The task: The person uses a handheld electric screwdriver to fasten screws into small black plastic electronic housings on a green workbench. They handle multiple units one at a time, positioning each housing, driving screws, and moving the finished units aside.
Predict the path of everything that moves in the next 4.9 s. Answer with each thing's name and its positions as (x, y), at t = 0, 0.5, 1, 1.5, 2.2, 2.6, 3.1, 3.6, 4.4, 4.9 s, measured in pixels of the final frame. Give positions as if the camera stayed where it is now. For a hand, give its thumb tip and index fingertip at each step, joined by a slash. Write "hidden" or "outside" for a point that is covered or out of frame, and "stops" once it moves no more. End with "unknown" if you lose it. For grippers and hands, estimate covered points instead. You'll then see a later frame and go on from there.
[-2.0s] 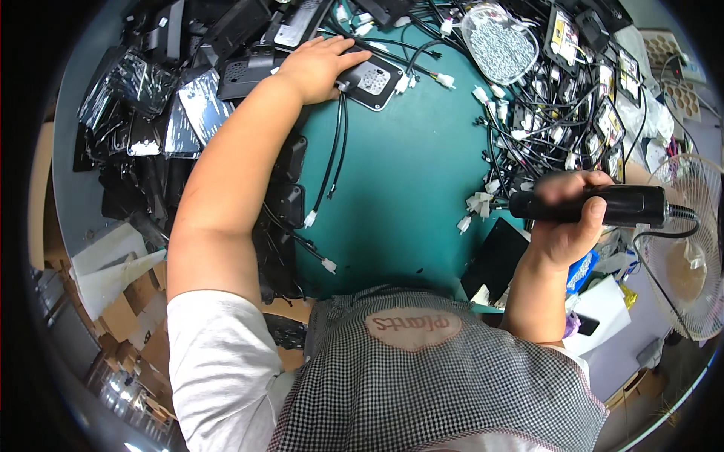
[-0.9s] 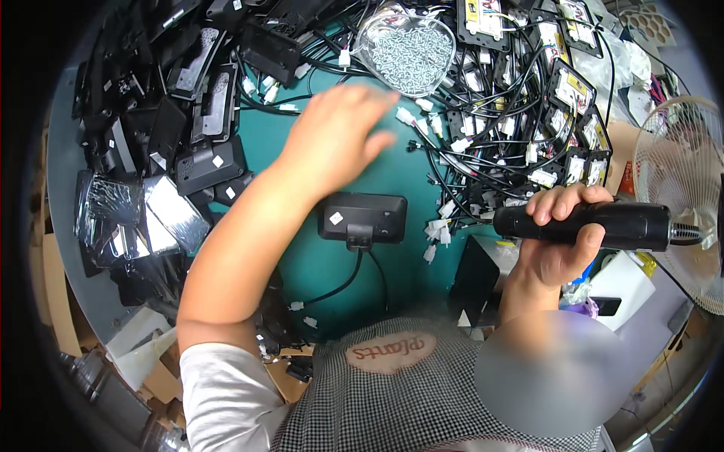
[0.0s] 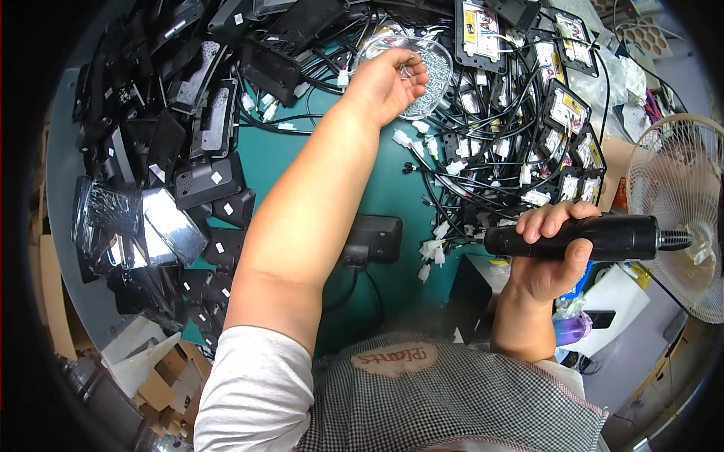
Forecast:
black electric screwdriver: (572, 237) (512, 280) (441, 298) (439, 278) (435, 264) (443, 260) (448, 259) (436, 261) (431, 254) (388, 261)
black plastic housing with cables: (366, 240) (366, 240) (366, 240) (354, 237) (355, 234) stops
handful of small silver screws: (407, 75) (385, 168) (360, 282) hidden hidden hidden hidden hidden hidden (313, 272)
left hand: (413, 56)/(417, 60) (354, 224)/(359, 231) (350, 279)/(358, 282) (359, 258)/(351, 238) (360, 260)/(351, 237) (359, 259)/(352, 237) (359, 259)/(352, 236) (361, 258)/(353, 237) (316, 239)/(332, 228) (313, 246)/(323, 248)
right hand: (592, 251)/(580, 203) (575, 328)/(557, 246) (503, 344)/(465, 265) (439, 304)/(465, 251) (437, 288)/(453, 241) (462, 286)/(455, 242) (468, 285)/(460, 241) (437, 281)/(454, 235) (479, 284)/(441, 243) (435, 303)/(388, 247)

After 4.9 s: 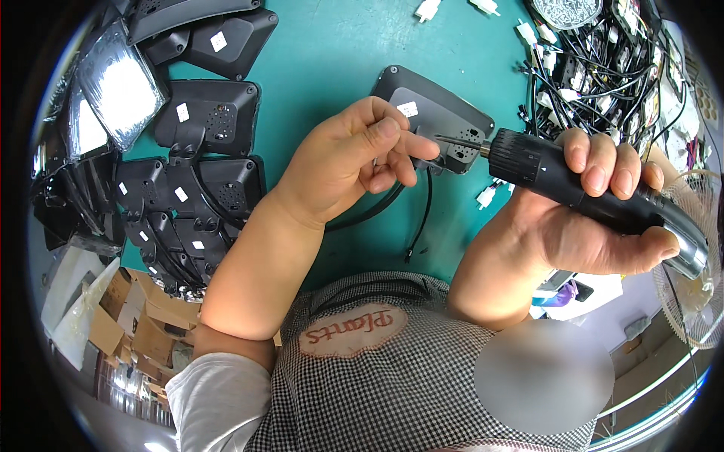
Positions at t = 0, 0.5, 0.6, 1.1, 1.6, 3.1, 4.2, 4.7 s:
black electric screwdriver: (597, 190) (585, 171) (586, 170) (580, 172) (545, 136) (557, 118) (527, 77) (528, 78)
black plastic housing with cables: (436, 116) (436, 116) (436, 116) (436, 116) (424, 117) (407, 100) (422, 114) (428, 114)
handful of small silver screws: (377, 165) (402, 135) (407, 130) (417, 140) hidden hidden hidden hidden
left hand: (391, 119)/(405, 127) (385, 111)/(410, 115) (385, 111)/(404, 124) (405, 117)/(415, 142) (380, 124)/(387, 99) (393, 103)/(393, 124) (397, 139)/(402, 101) (397, 139)/(403, 102)
right hand: (669, 272)/(660, 185) (669, 253)/(654, 156) (669, 251)/(656, 156) (664, 263)/(653, 149) (619, 240)/(600, 105) (667, 183)/(617, 83) (636, 136)/(556, 25) (628, 152)/(561, 32)

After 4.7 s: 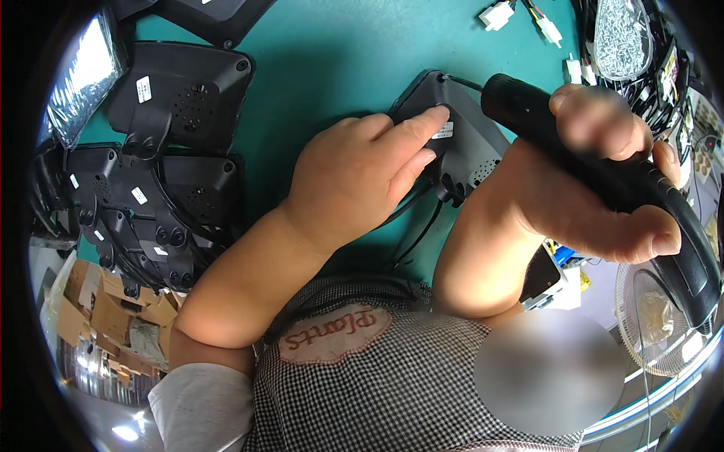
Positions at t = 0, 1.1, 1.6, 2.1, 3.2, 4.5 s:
black electric screwdriver: (611, 169) (613, 137) (627, 188) (587, 276) (569, 260) (558, 303)
black plastic housing with cables: (455, 132) (456, 130) (457, 127) (447, 119) (447, 119) (436, 168)
left hand: (416, 156)/(434, 116) (423, 158)/(445, 117) (427, 157)/(452, 114) (326, 141)/(441, 134) (408, 225)/(411, 217) (407, 188)/(413, 148)
right hand: (660, 271)/(672, 167) (676, 219)/(670, 106) (641, 218)/(648, 130) (644, 352)/(654, 310) (637, 326)/(629, 282) (591, 369)/(605, 322)

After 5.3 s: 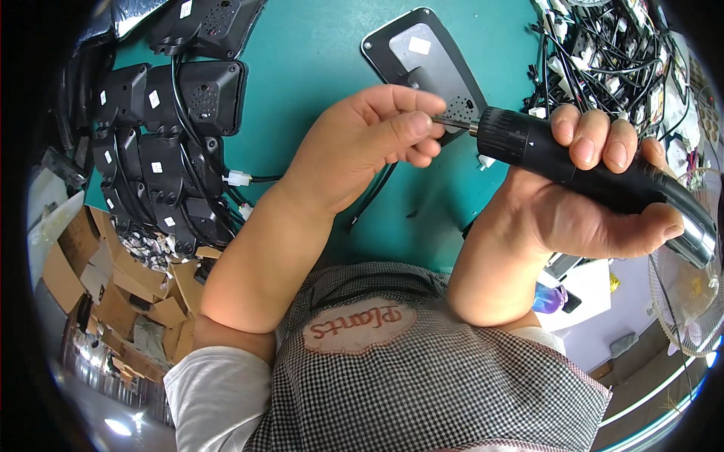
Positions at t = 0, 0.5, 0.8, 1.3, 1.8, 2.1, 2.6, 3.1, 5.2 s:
black electric screwdriver: (595, 169) (589, 196) (562, 228) (533, 216) (569, 202) (619, 264) (642, 287) (651, 293) outside
black plastic housing with cables: (424, 68) (424, 68) (433, 89) (434, 88) (425, 80) (445, 80) stops
black plastic housing with cables: (209, 20) (209, 20) (209, 20) (209, 20) (209, 20) (209, 20) (209, 20) (209, 20) (340, 24)
handful of small silver screws: (434, 118) hidden hidden hidden hidden (411, 155) (460, 228) hidden hidden
left hand: (417, 111)/(436, 106) (444, 141)/(444, 152) (430, 103)/(419, 74) (436, 109)/(419, 75) (438, 99)/(425, 70) (365, 73)/(453, 99) (483, 194)/(501, 171) (490, 226)/(484, 224) (330, 75)/(347, 23)
right hand: (669, 252)/(661, 159) (657, 269)/(653, 194) (593, 296)/(607, 211) (527, 256)/(552, 180) (573, 198)/(579, 155) (659, 334)/(677, 273) (669, 329)/(696, 275) (676, 326)/(700, 283) outside

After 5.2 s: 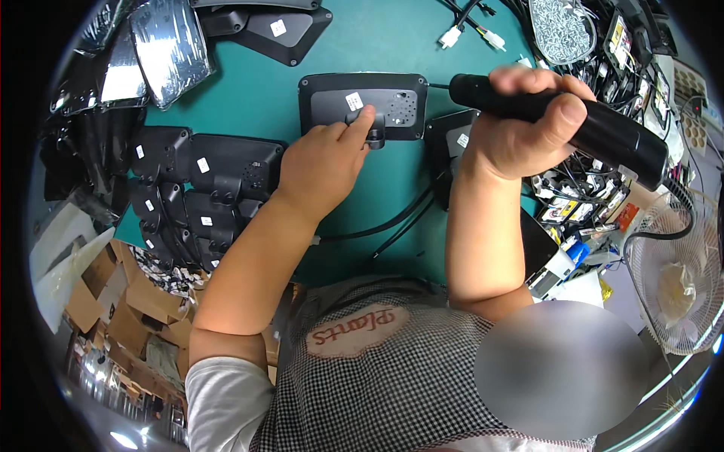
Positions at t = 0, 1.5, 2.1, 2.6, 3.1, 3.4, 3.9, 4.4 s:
black electric screwdriver: (560, 116) (548, 149) (546, 152) (558, 170) (538, 174) (527, 179) (548, 173) (516, 177)
black plastic housing with cables: (363, 106) (358, 108) (358, 108) (358, 108) (366, 110) (366, 109) (364, 111) (349, 116)
handful of small silver screws: hidden (360, 154) (389, 152) hidden hidden hidden hidden (354, 177)
left hand: (357, 151)/(371, 109) (299, 104)/(388, 99) (375, 144)/(388, 156) (403, 159)/(405, 165) (382, 142)/(359, 111) (383, 143)/(362, 112) (360, 132)/(363, 117) (290, 127)/(375, 109)
right hand: (573, 110)/(575, 83) (629, 194)/(595, 102) (628, 182)/(597, 106) (632, 205)/(606, 141) (550, 179)/(550, 137) (488, 178)/(526, 132) (565, 165)/(558, 125) (612, 230)/(559, 131)

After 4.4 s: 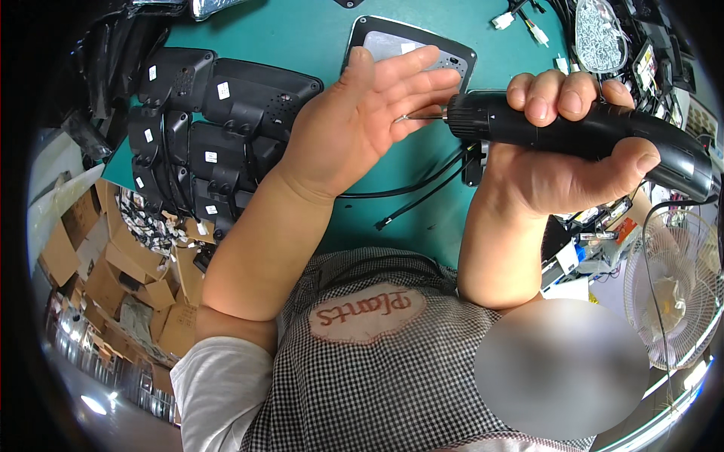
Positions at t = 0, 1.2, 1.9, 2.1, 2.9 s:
black electric screwdriver: (583, 132) (580, 57) outside outside (672, 162)
black plastic housing with cables: (412, 54) (410, 57) (413, 58) (408, 55) (447, 69)
left hand: (353, 46)/(433, 58) (390, 74)/(373, 41) (411, 97)/(403, 56) (407, 97)/(401, 58) (429, 80)/(426, 44)
right hand: (655, 195)/(626, 97) (660, 105)/(611, 26) outside outside (692, 160)/(678, 124)

